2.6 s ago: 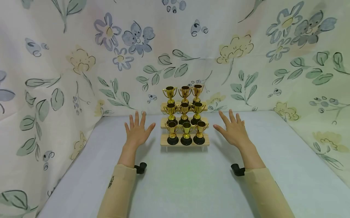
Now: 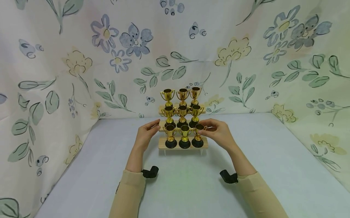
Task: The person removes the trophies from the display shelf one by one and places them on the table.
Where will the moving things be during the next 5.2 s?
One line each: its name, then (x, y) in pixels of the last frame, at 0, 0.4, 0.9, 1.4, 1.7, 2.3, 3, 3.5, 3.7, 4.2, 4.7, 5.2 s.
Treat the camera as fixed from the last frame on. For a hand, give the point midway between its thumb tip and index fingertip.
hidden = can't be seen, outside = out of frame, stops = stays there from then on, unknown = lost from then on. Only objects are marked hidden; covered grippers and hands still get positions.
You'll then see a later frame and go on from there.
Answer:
small gold trophy: (199, 136) (200, 136) (206, 134) (212, 130) (214, 126) stops
right hand: (198, 128) (200, 128) (207, 126) (213, 122) (215, 118) (217, 114) (218, 116) (217, 117) (217, 117) (217, 117) (222, 108) (207, 112)

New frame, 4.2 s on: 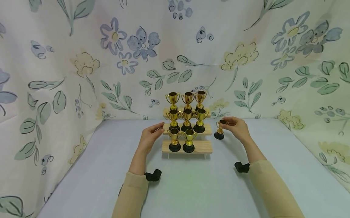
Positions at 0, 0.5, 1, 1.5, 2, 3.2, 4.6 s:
small gold trophy: (189, 140) (189, 140) (189, 140) (189, 140) (189, 140) (193, 140) (222, 134)
right hand: (222, 122) (228, 112) (213, 116) (192, 131) (188, 132) (191, 132) (224, 125)

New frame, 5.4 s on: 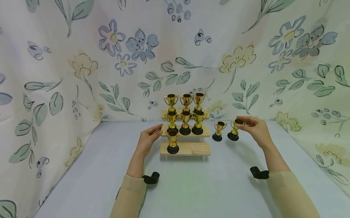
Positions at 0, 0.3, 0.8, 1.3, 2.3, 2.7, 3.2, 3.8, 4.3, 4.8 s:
right hand: (238, 121) (237, 121) (235, 123) (233, 124) (240, 119) (243, 115) (235, 113) (218, 116) (192, 127) (181, 132)

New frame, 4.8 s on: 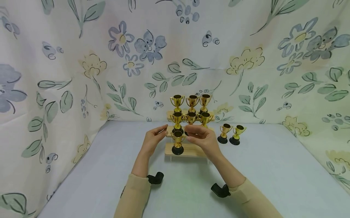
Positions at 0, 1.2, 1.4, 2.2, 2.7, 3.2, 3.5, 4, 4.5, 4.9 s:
small gold trophy: (178, 142) (178, 143) (178, 143) (180, 142) (185, 143) (192, 144) (199, 143) (210, 143) (221, 142) (228, 142)
right hand: (186, 133) (178, 135) (178, 135) (180, 135) (186, 136) (194, 136) (202, 136) (214, 135) (225, 134) (232, 135)

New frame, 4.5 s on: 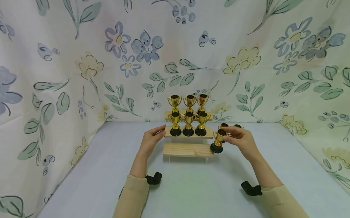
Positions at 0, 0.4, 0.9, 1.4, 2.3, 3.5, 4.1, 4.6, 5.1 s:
small gold trophy: (219, 141) (225, 142) (235, 140) (243, 140) (249, 135) stops
right hand: (222, 134) (230, 134) (240, 133) (247, 132) (254, 128) (253, 128) (255, 128) (260, 125) (260, 117)

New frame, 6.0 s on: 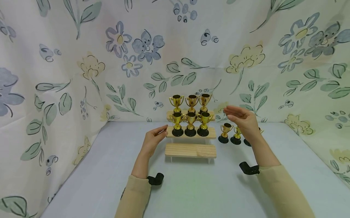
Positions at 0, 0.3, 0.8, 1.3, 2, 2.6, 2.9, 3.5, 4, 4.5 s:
small gold trophy: (205, 124) (205, 124) (205, 124) (204, 124) (204, 124) (211, 124) (216, 123) (226, 125) (228, 131) (227, 137)
right hand: (228, 112) (216, 112) (207, 114) (204, 116) (204, 116) (213, 116) (218, 115) (229, 117) (231, 123) (229, 130)

